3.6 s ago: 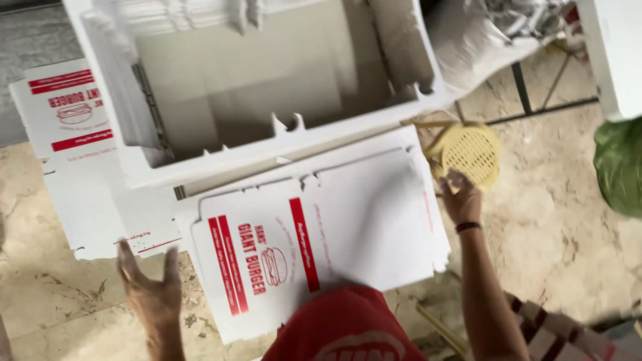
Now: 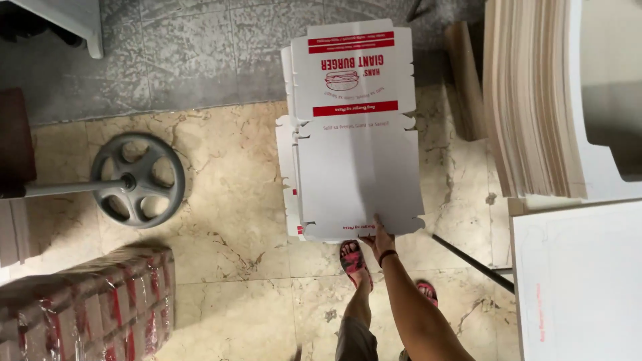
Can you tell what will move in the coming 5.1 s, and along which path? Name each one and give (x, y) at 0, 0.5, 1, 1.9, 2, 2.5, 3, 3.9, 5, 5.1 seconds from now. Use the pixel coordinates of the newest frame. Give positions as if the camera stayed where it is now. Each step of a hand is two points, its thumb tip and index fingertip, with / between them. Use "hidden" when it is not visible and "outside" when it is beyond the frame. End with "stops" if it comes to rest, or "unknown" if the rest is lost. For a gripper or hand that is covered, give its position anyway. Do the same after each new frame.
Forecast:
die-cut white and red burger box blanks: (356, 132) (350, 141) (375, 156) stops
rectangular printed burger box sheets with trim border: (592, 291) (592, 291) (592, 291) outside outside outside outside outside outside outside
right hand: (375, 215)/(377, 221) (375, 215)/(376, 223) (398, 289)/(408, 301) outside outside outside outside outside outside outside

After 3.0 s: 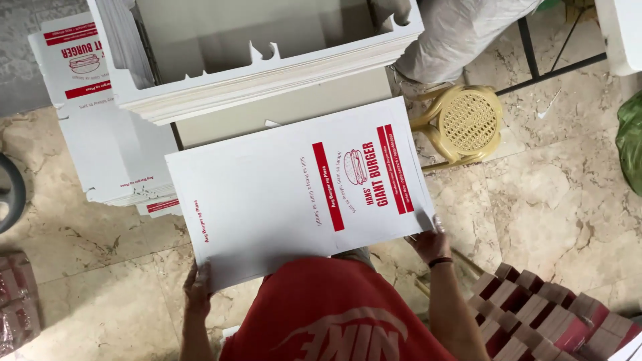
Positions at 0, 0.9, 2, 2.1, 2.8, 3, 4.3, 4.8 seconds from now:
rectangular printed burger box sheets with trim border: (303, 193) (326, 177) (310, 139) (304, 139) (313, 169) (319, 176) (312, 177) (314, 173)
left hand: (206, 264)/(199, 257) (402, 191)/(371, 156) (370, 160)/(384, 129) (369, 166)/(387, 133) (342, 188)/(351, 159) (333, 224)/(339, 192) (315, 225)/(349, 206) (325, 216)/(352, 203)
right hand: (432, 216)/(417, 212) (415, 210)/(417, 220) (394, 106)/(412, 121) (400, 111)/(417, 120) (451, 138)/(449, 153) (462, 199)/(445, 209) (343, 230)/(345, 232) (345, 227)/(348, 229)

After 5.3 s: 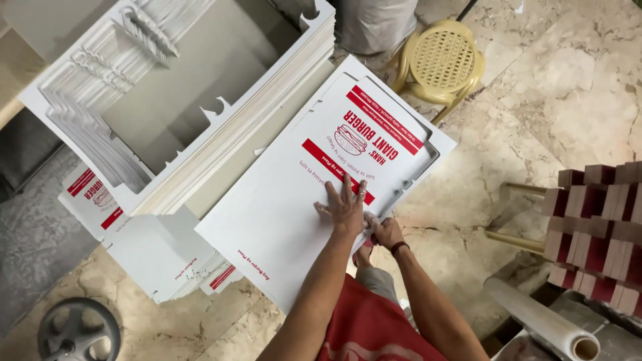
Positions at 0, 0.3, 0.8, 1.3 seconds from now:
left hand: (357, 220)/(364, 182) (355, 217)/(365, 180) (353, 217)/(365, 179) (344, 228)/(352, 193)

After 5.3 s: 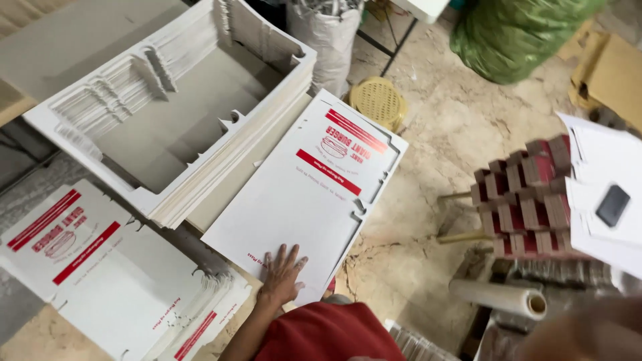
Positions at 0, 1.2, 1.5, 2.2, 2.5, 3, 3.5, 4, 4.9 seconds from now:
rectangular printed burger box sheets with trim border: (313, 193) (318, 185) (318, 185) (318, 185) (320, 184) (318, 184) (317, 188) (321, 190) (373, 229)
left hand: (304, 283)/(307, 257) (305, 289)/(316, 253) (309, 289)/(316, 250) (306, 288)/(317, 248) (299, 279)/(318, 246) (285, 275)/(282, 226) (283, 273)/(281, 220) (249, 230)/(230, 212) (378, 325)/(376, 320)
right hand: (561, 204)/(567, 186) (318, 278)/(323, 300) (320, 280)/(326, 295) (317, 280)/(322, 300) (318, 287)/(316, 301) (305, 291)/(300, 304) (290, 296)/(293, 291) (321, 283)/(316, 285) (458, 248)/(457, 248)

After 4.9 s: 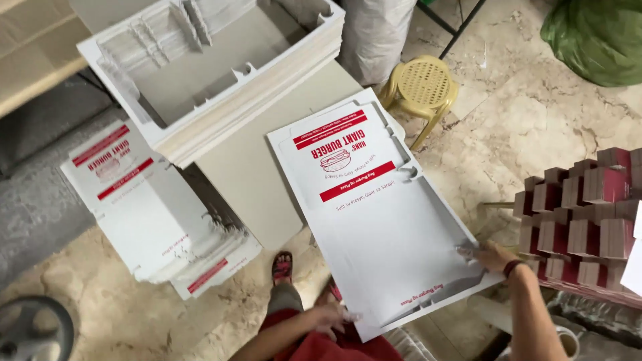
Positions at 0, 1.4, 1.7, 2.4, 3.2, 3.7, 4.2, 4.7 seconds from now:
rectangular printed burger box sheets with trim border: (371, 211) (334, 140) (330, 162) (332, 152) (325, 161) (312, 170) (303, 161) (303, 160)
left hand: (352, 307)/(355, 303) (357, 172)/(359, 180) (363, 193)/(361, 199) (331, 200)/(327, 194) (262, 238)/(244, 232) (300, 197)/(290, 189) (393, 130)/(390, 111) (398, 118)/(390, 103)

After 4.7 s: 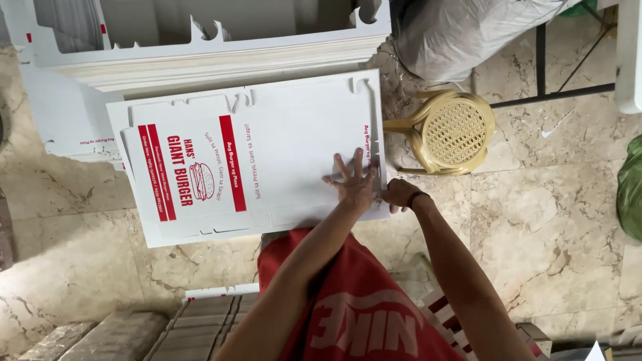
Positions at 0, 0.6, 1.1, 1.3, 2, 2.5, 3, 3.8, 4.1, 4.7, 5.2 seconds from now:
rectangular printed burger box sheets with trim border: (254, 160) (254, 158) (265, 162) (267, 169) (266, 158) (278, 161) (277, 159) (294, 168) (271, 167) stops
left hand: (368, 194)/(376, 169) (364, 191)/(375, 166) (360, 205)/(377, 171) (366, 201)/(380, 170) (342, 193)/(352, 172) (275, 227)/(284, 181) (263, 213)/(285, 174) (197, 197)/(172, 176) (157, 215)/(162, 214) (163, 222)/(161, 220) (155, 221)/(151, 218)
right hand: (378, 197)/(389, 207) (383, 194)/(387, 214) (379, 206)/(372, 211) (378, 216)/(375, 210) (386, 210)/(373, 222) (285, 216)/(290, 229) (279, 226)/(274, 233) (300, 251)/(300, 245) (394, 192)/(407, 193) (396, 175)/(402, 174) (404, 172)/(412, 173)

